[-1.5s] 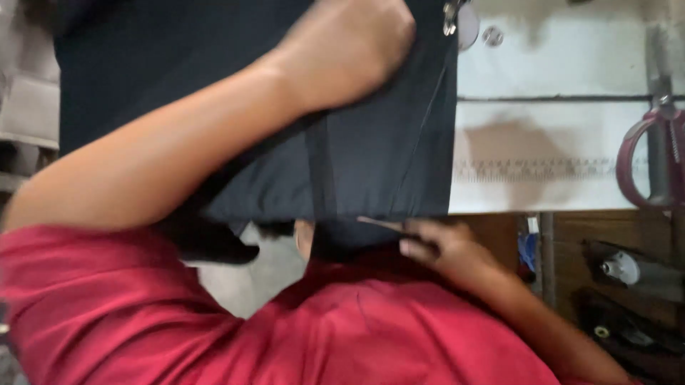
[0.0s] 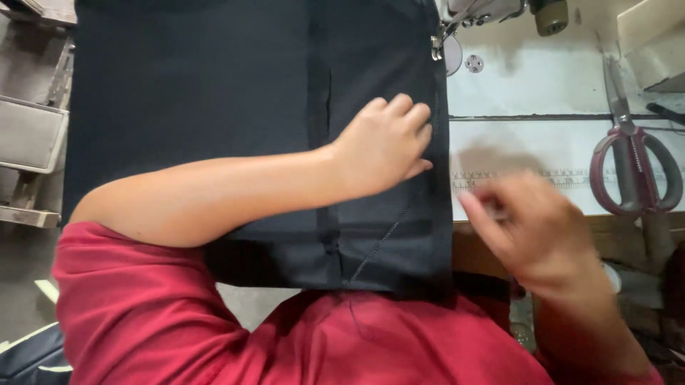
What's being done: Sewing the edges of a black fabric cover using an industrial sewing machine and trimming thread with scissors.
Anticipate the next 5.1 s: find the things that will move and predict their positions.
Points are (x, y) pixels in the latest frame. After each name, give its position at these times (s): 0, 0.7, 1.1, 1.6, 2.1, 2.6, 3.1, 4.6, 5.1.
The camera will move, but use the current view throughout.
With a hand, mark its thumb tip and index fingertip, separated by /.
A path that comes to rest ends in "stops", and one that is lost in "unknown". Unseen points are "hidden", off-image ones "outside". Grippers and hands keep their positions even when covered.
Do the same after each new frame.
black fabric cover: (262, 123) (263, 119) (263, 119) (260, 119) (258, 111) (261, 90) (268, 106) (277, 161) (263, 107)
left hand: (425, 162)/(416, 135) (429, 154)/(425, 130) (438, 196)/(434, 192) (441, 206)/(437, 201) (430, 140)/(440, 122) (429, 118)/(438, 95) (431, 84)/(433, 69) unknown
right hand: (454, 219)/(467, 214) (455, 160)/(463, 146) (470, 147)/(469, 141) (450, 147)/(464, 140) (443, 167)/(444, 157) (442, 140)/(444, 134) (448, 96)/(448, 92) (477, 180)/(459, 169) (461, 135)/(467, 129)

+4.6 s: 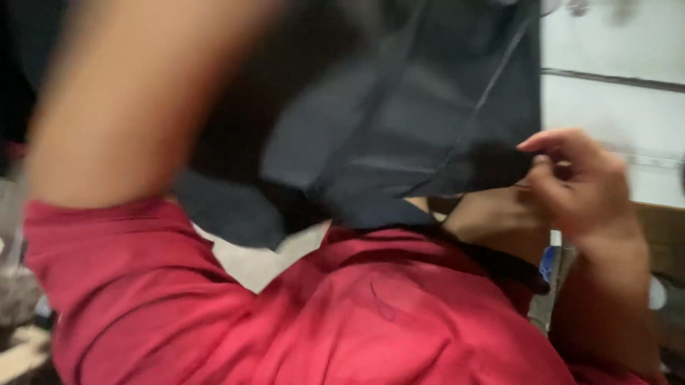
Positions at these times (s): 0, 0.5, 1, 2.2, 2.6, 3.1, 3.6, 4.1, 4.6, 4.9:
black fabric cover: (332, 107) (330, 45) (330, 39) (333, 27) (338, 11) (325, 67) (338, 48) (330, 41) (336, 32) (328, 27)
right hand: (544, 161)/(527, 146) (539, 108)/(548, 101) (511, 134)/(528, 108) (521, 57)/(521, 26) (526, 103)/(534, 44) (483, 228)/(464, 209) (499, 243)/(504, 225) (541, 132)/(555, 119) (550, 128)/(555, 118) (526, 97)/(555, 87)

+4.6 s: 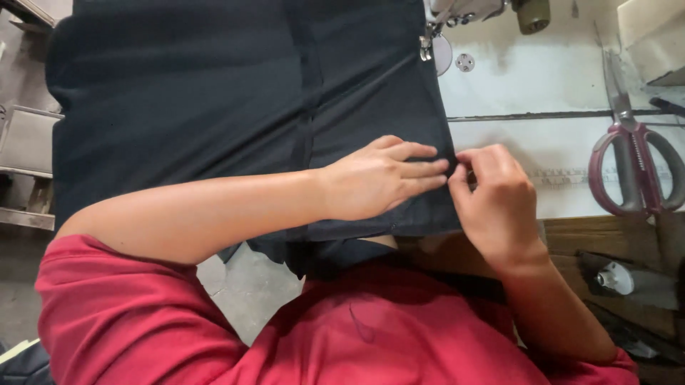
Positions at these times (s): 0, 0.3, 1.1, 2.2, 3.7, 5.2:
black fabric cover: (252, 118) (243, 114) (235, 108) (245, 83) (250, 152) (234, 106)
left hand: (421, 189)/(441, 174) (413, 210)/(434, 198) (412, 167)/(427, 127) (411, 91)/(411, 78) unknown
right hand: (460, 166)/(463, 156) (433, 142)/(455, 130) (428, 171)/(433, 171) (434, 91)/(429, 75) (446, 166)/(455, 164) (423, 150)/(428, 137)

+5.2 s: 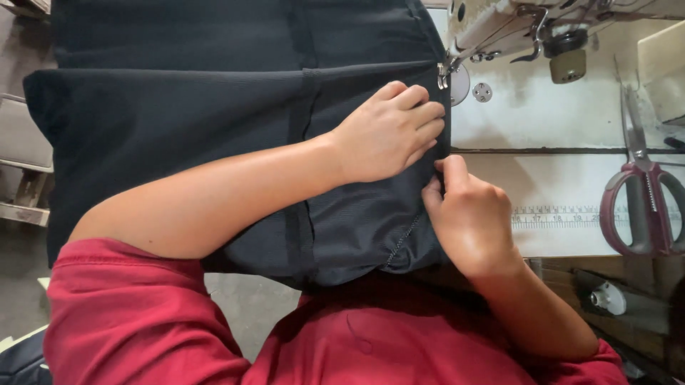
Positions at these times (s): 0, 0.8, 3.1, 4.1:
black fabric cover: (246, 128) (256, 119) (283, 180) (265, 153)
right hand: (438, 180)/(444, 168) (437, 180)/(444, 184) (439, 271)/(451, 256) (447, 213)/(467, 193)

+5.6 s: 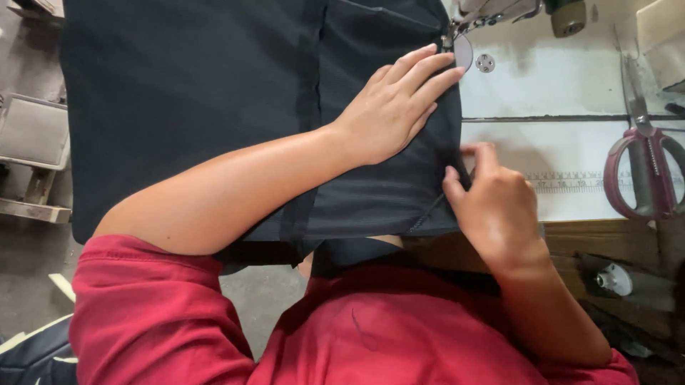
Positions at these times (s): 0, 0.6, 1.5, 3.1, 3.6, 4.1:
black fabric cover: (262, 107) (258, 110) (256, 83) (339, 150) (272, 145) (278, 149)
left hand: (432, 106)/(458, 73) (434, 133)/(451, 108) (439, 99)/(452, 74) unknown
right hand: (451, 171)/(466, 148) (450, 178)/(453, 147) (448, 140)/(454, 103) (472, 166)/(442, 170) (450, 223)/(458, 206) (461, 209)/(480, 212)

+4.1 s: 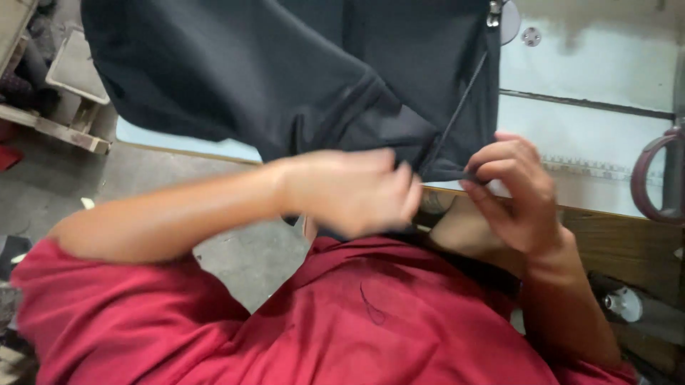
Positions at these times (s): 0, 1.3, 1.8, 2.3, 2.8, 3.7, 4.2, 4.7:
black fabric cover: (300, 86) (365, 115) (322, 133) (293, 59) (294, 47) (291, 62) (297, 49) (303, 24)
thin black cord: hidden outside (302, 236) stops
left hand: (399, 208)/(408, 191) (181, 379)/(199, 348) (467, 105)/(467, 95) (451, 131)/(461, 99) (457, 97)/(456, 80) (459, 90)/(472, 91) (468, 88)/(477, 76) (468, 49)/(482, 35)
right hand: (467, 178)/(486, 182) (457, 202)/(456, 198) (446, 252)/(447, 265) (476, 122)/(497, 108) (469, 106)/(487, 96) (475, 132)/(488, 113) (471, 128)/(480, 129) (479, 71)/(483, 69)

